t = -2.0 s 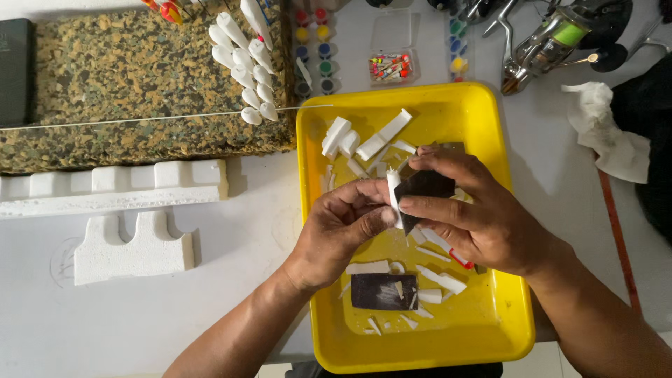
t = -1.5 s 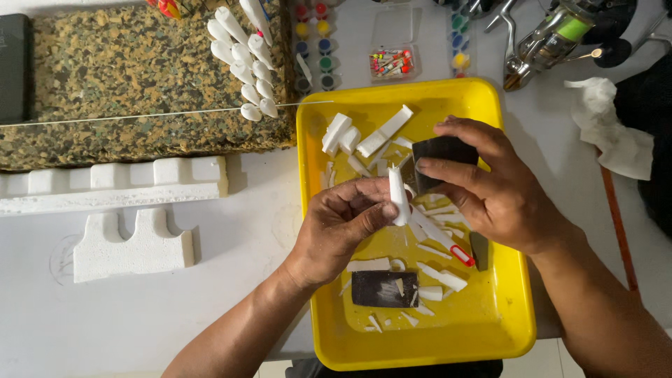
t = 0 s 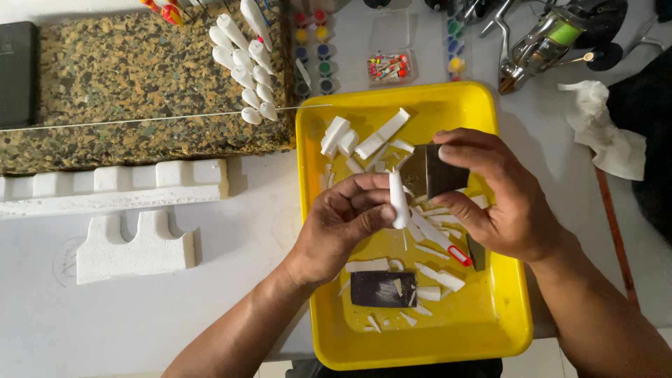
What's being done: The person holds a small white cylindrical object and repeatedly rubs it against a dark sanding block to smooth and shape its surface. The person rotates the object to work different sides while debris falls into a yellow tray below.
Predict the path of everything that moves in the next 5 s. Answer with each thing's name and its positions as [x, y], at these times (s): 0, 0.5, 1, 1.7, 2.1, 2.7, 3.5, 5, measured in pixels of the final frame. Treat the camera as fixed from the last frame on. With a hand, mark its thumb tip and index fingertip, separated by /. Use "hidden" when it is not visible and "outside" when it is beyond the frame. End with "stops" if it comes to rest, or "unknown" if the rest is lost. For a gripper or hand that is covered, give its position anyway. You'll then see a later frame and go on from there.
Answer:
white foam float body on a thin stick: [398, 200] [393, 191] [386, 194] [415, 239] [413, 236] [420, 216] [425, 215] [413, 220]
dark folded sandpaper piece: [446, 171] [443, 184] [442, 186] [452, 212] [449, 211] [464, 203] [464, 210] [451, 201]
left hand: [390, 213]/[394, 183] [378, 197]/[384, 164] [383, 209]/[380, 184] [411, 243]/[415, 227] [413, 251]/[411, 233] [403, 242]/[404, 245] [406, 245]/[416, 240] [399, 229]/[412, 201]
right hand: [438, 199]/[447, 153] [468, 206]/[433, 157] [473, 196]/[427, 170] [420, 228]/[422, 190] [419, 230]/[421, 188] [424, 219]/[436, 178] [437, 216]/[434, 177] [423, 233]/[420, 170]

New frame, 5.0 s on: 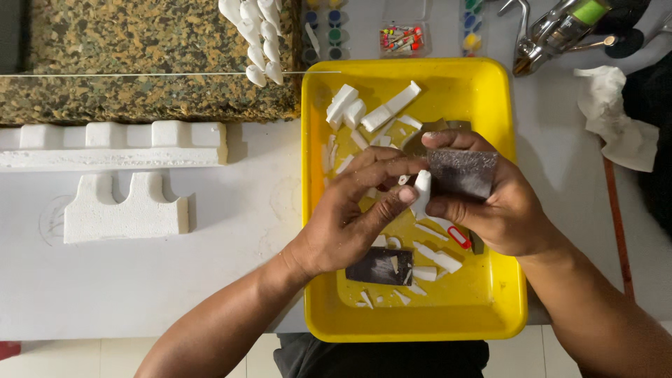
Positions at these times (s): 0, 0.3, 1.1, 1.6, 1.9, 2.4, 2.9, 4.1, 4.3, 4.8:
white foam float body on a thin stick: [422, 190] [413, 183] [430, 206] [408, 183] [403, 175] stops
dark folded sandpaper piece: [462, 174] [456, 173] [497, 165] [466, 164] [457, 153] [450, 151] [429, 173] [429, 170] [456, 137] [435, 169]
left hand: [410, 195]/[424, 168] [408, 189]/[414, 177] [416, 214]/[430, 194] [399, 190]/[407, 173] [393, 182]/[404, 165] [394, 186]/[403, 171] [394, 189]/[399, 171] [392, 184]/[399, 166] [396, 181]/[407, 169] [400, 193]/[409, 172]
right hand: [430, 206]/[431, 142] [428, 197]/[432, 146] [449, 203]/[460, 135] [468, 198]/[455, 143] [451, 183]/[450, 148] [448, 179]/[434, 156] [431, 197]/[409, 183] [432, 194]/[409, 183] [447, 162]/[436, 139] [434, 192]/[415, 180]

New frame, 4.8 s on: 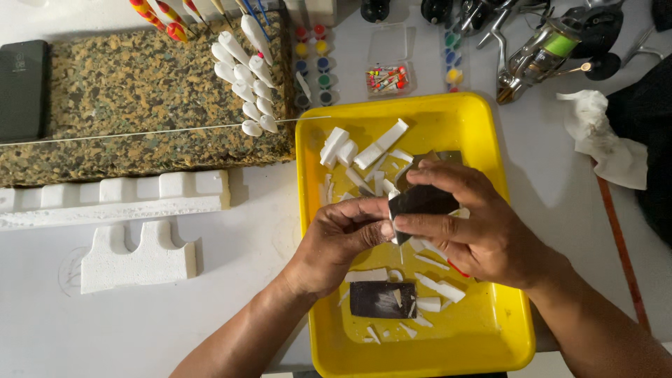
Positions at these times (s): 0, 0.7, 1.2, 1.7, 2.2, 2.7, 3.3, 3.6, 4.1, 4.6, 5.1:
white foam float body on a thin stick: [393, 215] [390, 217] [390, 220] [393, 219] [392, 211] [390, 208] [387, 213] [384, 207] [382, 201] [384, 198] [383, 205]
dark folded sandpaper piece: [421, 208] [421, 214] [416, 211] [427, 190] [431, 184] [426, 202] [423, 187] [421, 202] [431, 208] [425, 231] [410, 207]
left hand: [390, 232]/[399, 210] [387, 230]/[392, 209] [388, 233]/[391, 214] [389, 232]/[390, 214] [384, 222]/[393, 204] [383, 219]/[393, 198] [383, 224]/[387, 212] [375, 213]/[389, 184] [366, 207]/[369, 184] [372, 210]/[385, 186] [380, 221]/[386, 206]
right hand: [422, 229]/[402, 221] [426, 241]/[404, 229] [420, 234]/[398, 225] [421, 216]/[406, 199] [428, 209]/[416, 185] [425, 231]/[407, 216] [422, 214]/[404, 197] [424, 232]/[412, 188] [458, 235]/[426, 179] [447, 258]/[415, 201] [418, 230]/[396, 216]

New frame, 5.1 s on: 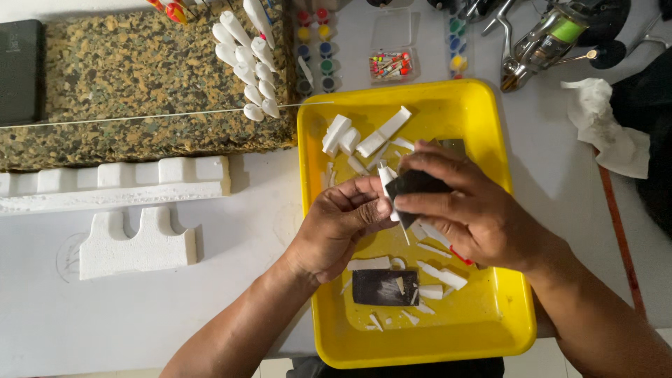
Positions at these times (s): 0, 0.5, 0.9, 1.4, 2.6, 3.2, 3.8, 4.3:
white foam float body on a thin stick: [388, 191] [392, 194] [394, 194] [395, 193] [400, 199] [394, 197] [396, 198] [399, 199]
dark folded sandpaper piece: [416, 193] [421, 184] [423, 182] [429, 171] [435, 165] [422, 189] [446, 162] [443, 182]
right hand: [424, 216]/[402, 201] [426, 208]/[407, 193] [425, 209]/[408, 194] [437, 192]/[418, 180] [434, 187]/[419, 170] [428, 210]/[405, 199] [442, 180]/[427, 162] [436, 207]/[424, 190]

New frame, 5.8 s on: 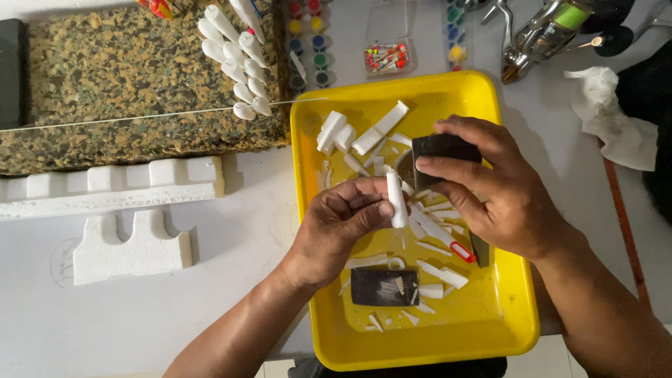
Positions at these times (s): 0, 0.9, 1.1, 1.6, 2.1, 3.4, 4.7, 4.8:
dark folded sandpaper piece: [444, 160] [434, 172] [423, 203] [418, 199] [420, 192] [432, 178] [419, 187] [437, 165]
right hand: [441, 180]/[425, 161] [437, 192]/[417, 182] [426, 222]/[401, 220] [420, 217]/[396, 212] [428, 212]/[402, 204] [428, 203]/[410, 189] [425, 207]/[404, 197] [434, 187]/[417, 171]

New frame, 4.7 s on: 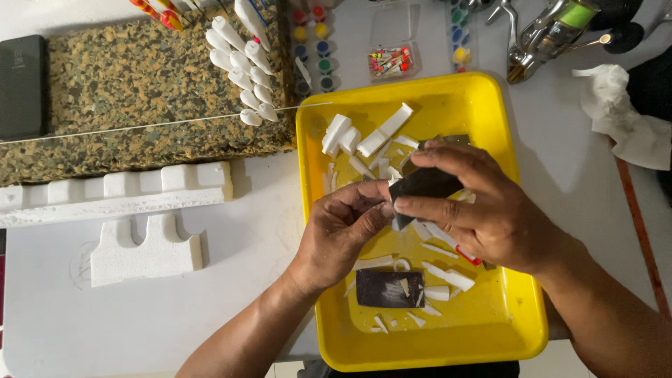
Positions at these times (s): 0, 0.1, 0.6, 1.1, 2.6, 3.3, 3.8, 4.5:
dark folded sandpaper piece: [422, 190] [440, 168] [418, 207] [440, 185] [421, 204] [428, 201] [419, 208] [442, 172]
right hand: [428, 210]/[406, 200] [438, 189]/[420, 174] [426, 225]/[401, 221] [434, 210]/[422, 195] [423, 228]/[403, 217] [433, 223]/[412, 210] [428, 222]/[404, 218] [439, 195]/[426, 174]

